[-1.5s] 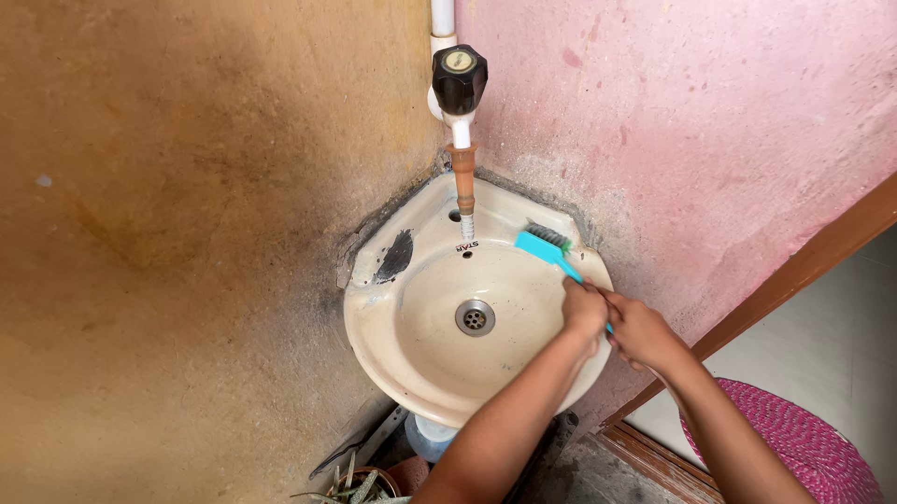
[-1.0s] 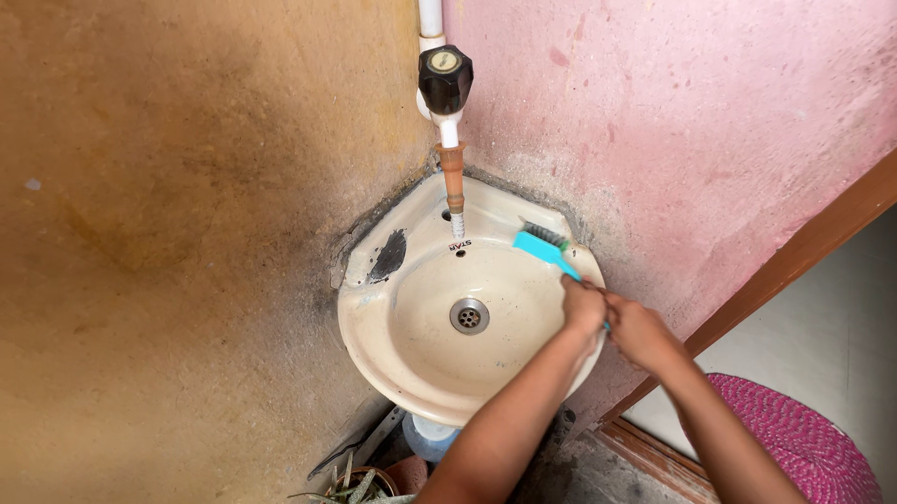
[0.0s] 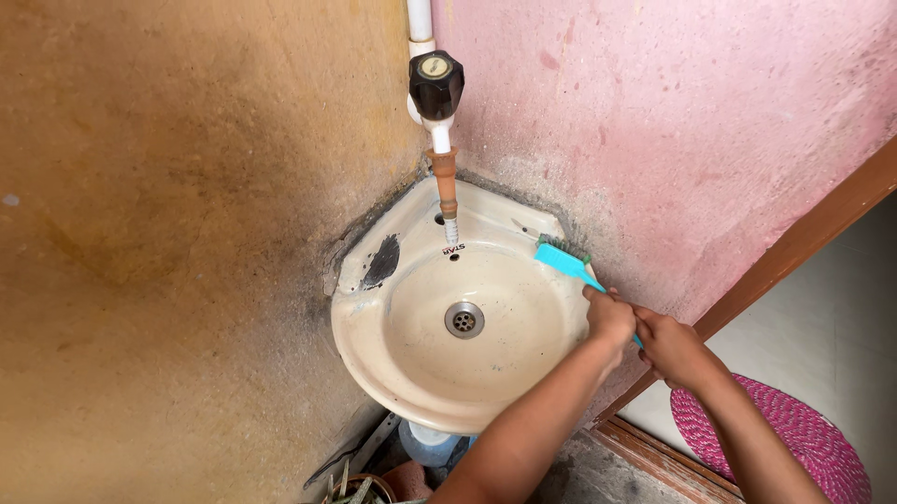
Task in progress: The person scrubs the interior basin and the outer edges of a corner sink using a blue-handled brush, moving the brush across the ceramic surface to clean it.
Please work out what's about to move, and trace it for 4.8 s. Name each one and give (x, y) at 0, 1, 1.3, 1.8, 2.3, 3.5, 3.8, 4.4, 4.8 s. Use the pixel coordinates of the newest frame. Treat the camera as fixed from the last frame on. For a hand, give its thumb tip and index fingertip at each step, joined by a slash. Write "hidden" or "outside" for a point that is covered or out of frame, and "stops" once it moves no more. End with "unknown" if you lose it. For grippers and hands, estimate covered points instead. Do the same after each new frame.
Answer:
blue-handled scrub brush: (587, 279) (591, 285) (556, 264) (587, 281) (532, 263) (605, 286) (590, 266) (588, 258) (586, 273)
left hand: (614, 300)/(596, 288) (619, 304)/(603, 297) (578, 275)/(574, 278) (612, 291)/(605, 292) (555, 268)/(551, 275) (617, 303)/(619, 300) (646, 306)/(628, 295) (625, 292)/(625, 285) (623, 308)/(622, 301)
right hand: (637, 324)/(623, 312) (642, 330)/(631, 321) (601, 303)/(593, 293) (634, 324)/(625, 319) (580, 299)/(573, 292) (633, 327)/(623, 305) (632, 324)/(623, 290) (631, 301)/(616, 273) (619, 314)/(604, 294)

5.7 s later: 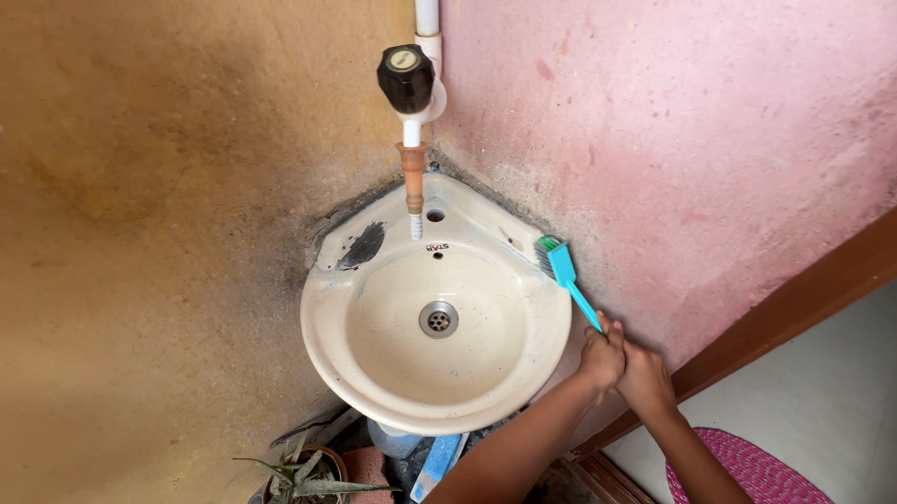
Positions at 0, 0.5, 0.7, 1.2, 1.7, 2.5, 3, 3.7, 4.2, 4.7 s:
blue-handled scrub brush: (577, 295) (580, 271) (579, 291) (627, 298) (594, 345) (591, 363) (565, 309) (583, 296) (568, 290) (573, 283)
left hand: (618, 323)/(603, 334) (612, 290)/(598, 300) (617, 311)/(600, 320) (642, 339)/(642, 347) (621, 386)/(623, 385) (609, 399)/(617, 403) (590, 335)/(601, 335) (616, 333)/(617, 329) (633, 325)/(563, 277) (655, 327)/(600, 297)
right hand: (608, 351)/(606, 328) (606, 311)/(608, 302) (604, 345)/(606, 315) (651, 346)/(654, 314) (614, 389)/(614, 357) (610, 408)/(605, 389) (594, 346)/(593, 333) (606, 334)/(610, 327) (595, 320)/(607, 312) (593, 306)/(608, 308)

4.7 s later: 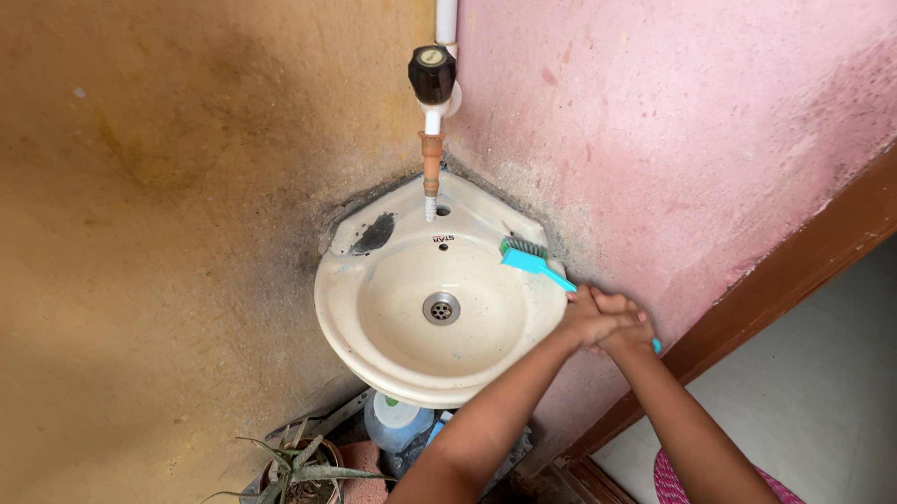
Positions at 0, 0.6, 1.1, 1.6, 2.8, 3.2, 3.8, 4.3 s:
blue-handled scrub brush: (566, 284) (577, 288) (580, 285) (553, 278) (423, 314) (427, 323) (426, 328) (424, 337)
left hand: (643, 319)/(592, 296) (662, 310)/(612, 296) (666, 326)/(609, 300) (617, 310)/(557, 279) (420, 290)/(433, 289) (429, 311)/(444, 319) stops
right hand: (585, 307)/(599, 311) (594, 308)/(599, 303) (595, 318)/(594, 299) (564, 310)/(562, 307) (421, 80)/(417, 59) (435, 101)/(419, 78) (416, 99)/(404, 78) (410, 63)/(421, 25)

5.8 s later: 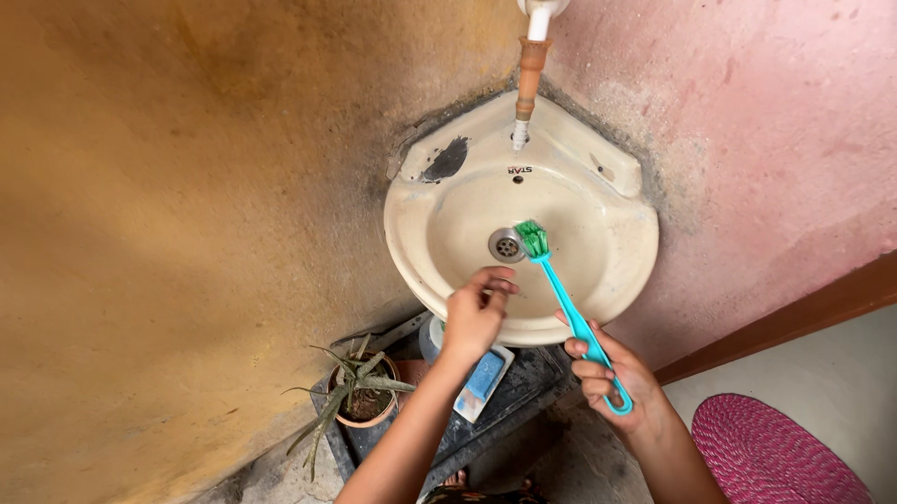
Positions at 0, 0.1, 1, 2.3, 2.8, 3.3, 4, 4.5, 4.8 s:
blue-handled scrub brush: (569, 308) (571, 304) hidden hidden (502, 437) (655, 429) (670, 240) (648, 241) (672, 257)
left hand: (504, 295)/(514, 277) (481, 282)/(489, 262) (443, 383)/(439, 381) (452, 403)/(461, 416) (454, 412)/(456, 427) (471, 420)/(464, 419) (516, 193)/(494, 164) (532, 149)/(514, 131) (518, 200)/(498, 168)
right hand: (597, 327)/(561, 316) (603, 330)/(567, 320) (527, 404)/(529, 390) (531, 426)/(535, 432) (517, 462)/(516, 443) (679, 464)/(644, 446) (709, 288)/(700, 260) (688, 291)/(667, 259) (705, 302)/(695, 271)

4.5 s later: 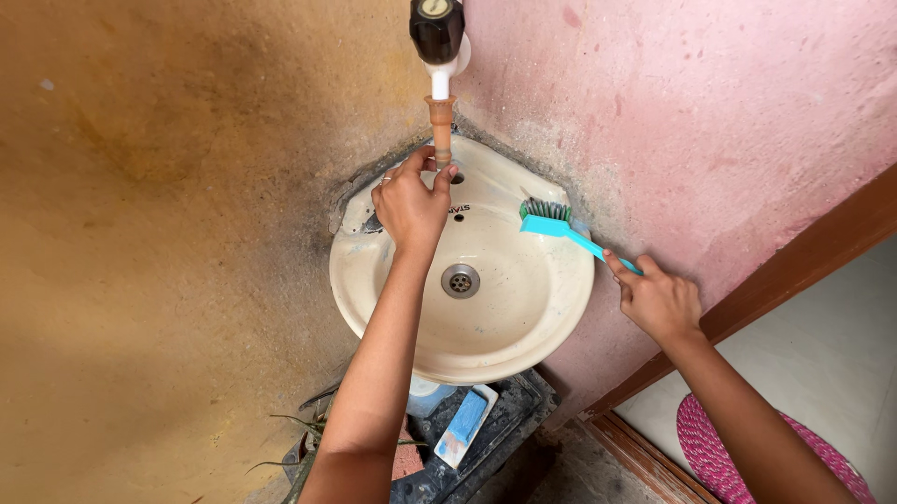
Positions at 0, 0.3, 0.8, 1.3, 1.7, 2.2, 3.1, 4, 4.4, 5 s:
blue-handled scrub brush: (584, 242) (608, 253) (583, 244) (571, 235) (571, 243) (588, 349) (594, 322) (598, 294) (581, 247) (580, 264)
left hand: (454, 169)/(435, 155) (447, 219)/(423, 191) (461, 331)/(457, 306) (459, 329)/(454, 305) (463, 332)/(460, 307) (450, 323)/(446, 295) (642, 373)/(650, 350) (661, 329)/(653, 323) (640, 275)/(632, 270) (635, 295)/(628, 288)
right hand: (629, 284)/(605, 256) (644, 292)/(630, 264) (621, 279)/(606, 255) (605, 271)/(596, 249) (606, 274)/(593, 250) (636, 390)/(627, 373) (646, 377)/(649, 376) (670, 330)/(673, 344) (645, 270)/(648, 280) (639, 285)/(646, 297)

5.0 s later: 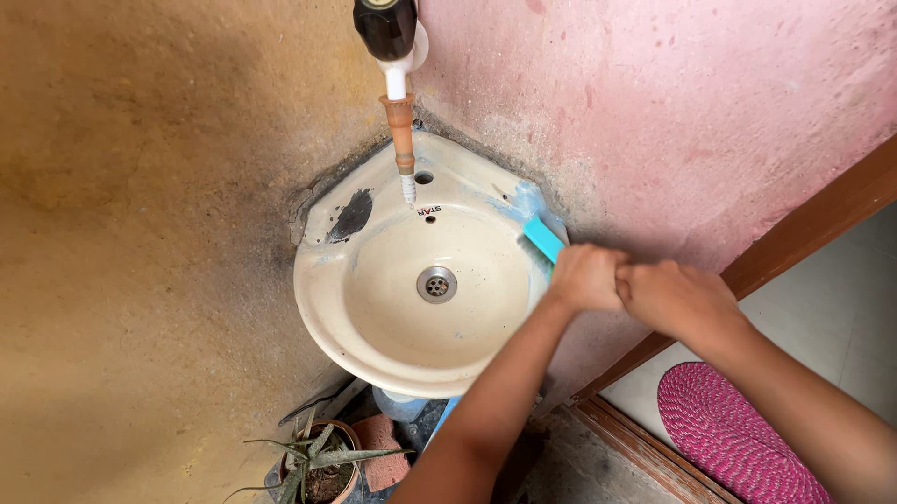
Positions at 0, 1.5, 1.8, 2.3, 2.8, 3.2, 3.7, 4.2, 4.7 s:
blue-handled scrub brush: (562, 259) (554, 248) (571, 276) (550, 258) (558, 291) (577, 282) (580, 289) (584, 261) (575, 322)
left hand: (620, 288)/(613, 280) (608, 284)/(603, 276) (616, 324)/(615, 315) (603, 299)/(597, 294) (613, 343)/(606, 337) (624, 338)/(622, 329) (630, 349)/(622, 337) (637, 306)/(632, 300) (627, 383)/(627, 370)
right hand: (625, 280)/(633, 290) (613, 277)/(611, 281) (632, 322)/(632, 324) (609, 290)/(610, 295) (624, 333)/(629, 342) (637, 325)/(641, 339) (643, 336)/(644, 345) (646, 299)/(646, 306) (643, 377)/(641, 386)

